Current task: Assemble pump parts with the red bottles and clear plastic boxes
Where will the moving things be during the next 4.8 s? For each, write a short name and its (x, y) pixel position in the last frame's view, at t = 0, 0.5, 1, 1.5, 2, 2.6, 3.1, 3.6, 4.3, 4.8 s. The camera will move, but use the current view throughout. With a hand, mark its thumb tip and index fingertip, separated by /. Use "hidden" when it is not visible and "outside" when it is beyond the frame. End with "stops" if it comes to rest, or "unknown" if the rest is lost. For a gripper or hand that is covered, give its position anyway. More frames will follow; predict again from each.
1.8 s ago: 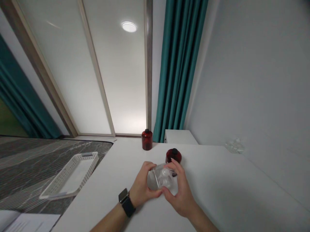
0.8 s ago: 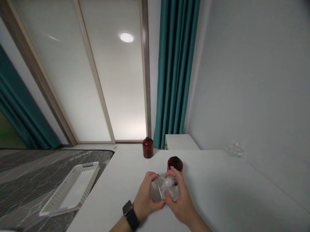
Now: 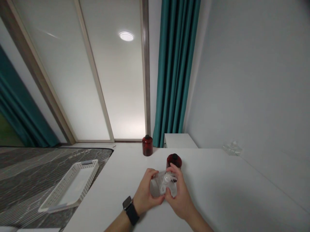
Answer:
clear plastic dispenser bottle: (160, 185) (162, 189) (166, 192) (165, 191) (165, 191) (165, 189) stops
clear white pump head: (168, 179) (174, 177) (178, 176) (179, 175) (182, 174) (183, 171) (200, 166) (186, 174) (191, 174) (190, 174)
left hand: (162, 194)/(160, 175) (160, 197)/(161, 178) (160, 201)/(162, 183) (160, 201)/(161, 183) (160, 200)/(161, 183) stops
right hand: (168, 186)/(171, 165) (172, 179)/(176, 166) (178, 178)/(183, 174) (179, 174)/(184, 171) (182, 173)/(187, 171) (183, 173)/(186, 166) (199, 166)/(203, 167) (186, 172)/(187, 174) (191, 177)/(191, 174) (190, 176)/(191, 173)

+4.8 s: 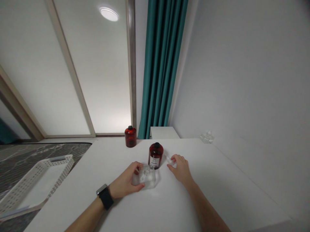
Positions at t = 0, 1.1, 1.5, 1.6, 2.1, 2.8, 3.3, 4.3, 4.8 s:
clear plastic dispenser bottle: (147, 176) (147, 179) (149, 180) (151, 179) (157, 177) (156, 174) (153, 169) hidden hidden
red bottle with white label: (155, 157) (155, 157) (155, 157) (155, 157) (154, 156) (132, 164) (132, 164) (131, 167) (131, 169)
black bottle cap: (157, 145) (157, 145) (157, 145) (157, 145) (155, 146) (132, 152) (133, 152) (131, 154) (132, 157)
left hand: (142, 186)/(144, 170) (135, 166)/(137, 157) (137, 156)/(139, 151) (143, 154)/(144, 147) (158, 157)/(158, 146) (134, 167)/(133, 150) (137, 167)/(129, 151) (134, 173)/(131, 152) (134, 176)/(132, 154)
right hand: (170, 164)/(171, 161) (157, 174)/(158, 160) (154, 184)/(152, 163) (155, 184)/(153, 164) (161, 182)/(159, 164) (159, 177)/(158, 161) (156, 172)/(158, 157) (132, 155)/(135, 141) (134, 158)/(135, 143)

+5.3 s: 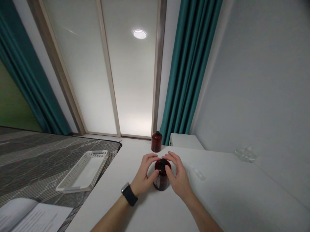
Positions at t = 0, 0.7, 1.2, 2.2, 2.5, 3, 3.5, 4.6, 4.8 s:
black bottle cap: (163, 162) (163, 162) (164, 161) (164, 162) (164, 161) (164, 161) (164, 161) (180, 156) (191, 160)
left hand: (159, 169)/(161, 160) (156, 169)/(160, 160) (153, 168)/(156, 156) (152, 169)/(161, 164) (152, 170)/(161, 162) (150, 169)/(161, 164) (150, 169)/(160, 164) (153, 167)/(158, 161) (155, 166)/(158, 160)
right hand: (167, 165)/(168, 153) (169, 166)/(169, 153) (167, 167)/(168, 154) (168, 165)/(164, 160) (167, 166)/(166, 157) (165, 165)/(166, 156) (166, 164)/(165, 158) (181, 160)/(182, 158) (191, 163)/(189, 157)

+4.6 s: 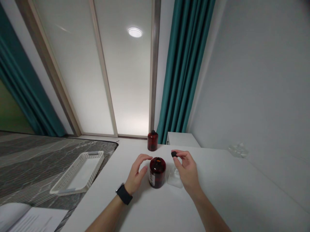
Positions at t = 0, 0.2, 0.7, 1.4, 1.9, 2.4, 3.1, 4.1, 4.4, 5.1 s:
clear plastic dispenser bottle: (175, 177) (175, 177) (175, 177) (175, 177) (175, 177) (175, 177) (175, 177) (175, 173) (160, 171) (153, 169)
red bottle with white label: (157, 173) (157, 173) (158, 173) (158, 172) (157, 173) (156, 173) (163, 188) (192, 196) (185, 191) (171, 174)
black bottle cap: (174, 154) (185, 157) (190, 173) stops
left hand: (148, 165)/(153, 160) (149, 165)/(153, 158) (152, 168)/(154, 157) (155, 170)/(156, 158) (154, 169)/(155, 157) (148, 160)/(151, 163) (154, 165)/(157, 167) (172, 179)/(171, 161) (158, 174)/(157, 160) (151, 173)/(151, 160)
right hand: (175, 157)/(176, 156) (185, 160)/(184, 155) (190, 175)/(188, 173) (188, 175)/(186, 173) (187, 171)/(183, 166) (160, 175)/(157, 155) (165, 197)/(165, 173) (195, 206)/(195, 177) (186, 200)/(188, 174) (170, 179)/(176, 160)

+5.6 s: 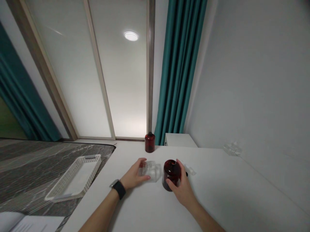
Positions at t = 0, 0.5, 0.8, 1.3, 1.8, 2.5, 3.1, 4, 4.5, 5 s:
clear plastic dispenser bottle: (151, 171) (152, 172) (150, 171) (152, 174) (150, 175) (152, 175) (157, 182) (162, 189) stops
red bottle with white label: (171, 175) (172, 176) (175, 178) (175, 179) (172, 180) (173, 180) (179, 186) (185, 190) stops
left hand: (149, 177)/(147, 161) (149, 177)/(149, 163) (149, 178)/(149, 162) (153, 184)/(151, 161) (153, 182)/(153, 160) (154, 185)/(152, 166) (160, 192)/(156, 174) (166, 205)/(164, 179) stops
right hand: (169, 178)/(176, 160) (168, 179)/(175, 160) (170, 181)/(177, 162) (173, 189)/(175, 163) (171, 189)/(172, 166) (173, 191)/(171, 165) (181, 197)/(175, 169) (190, 203)/(179, 173) stops

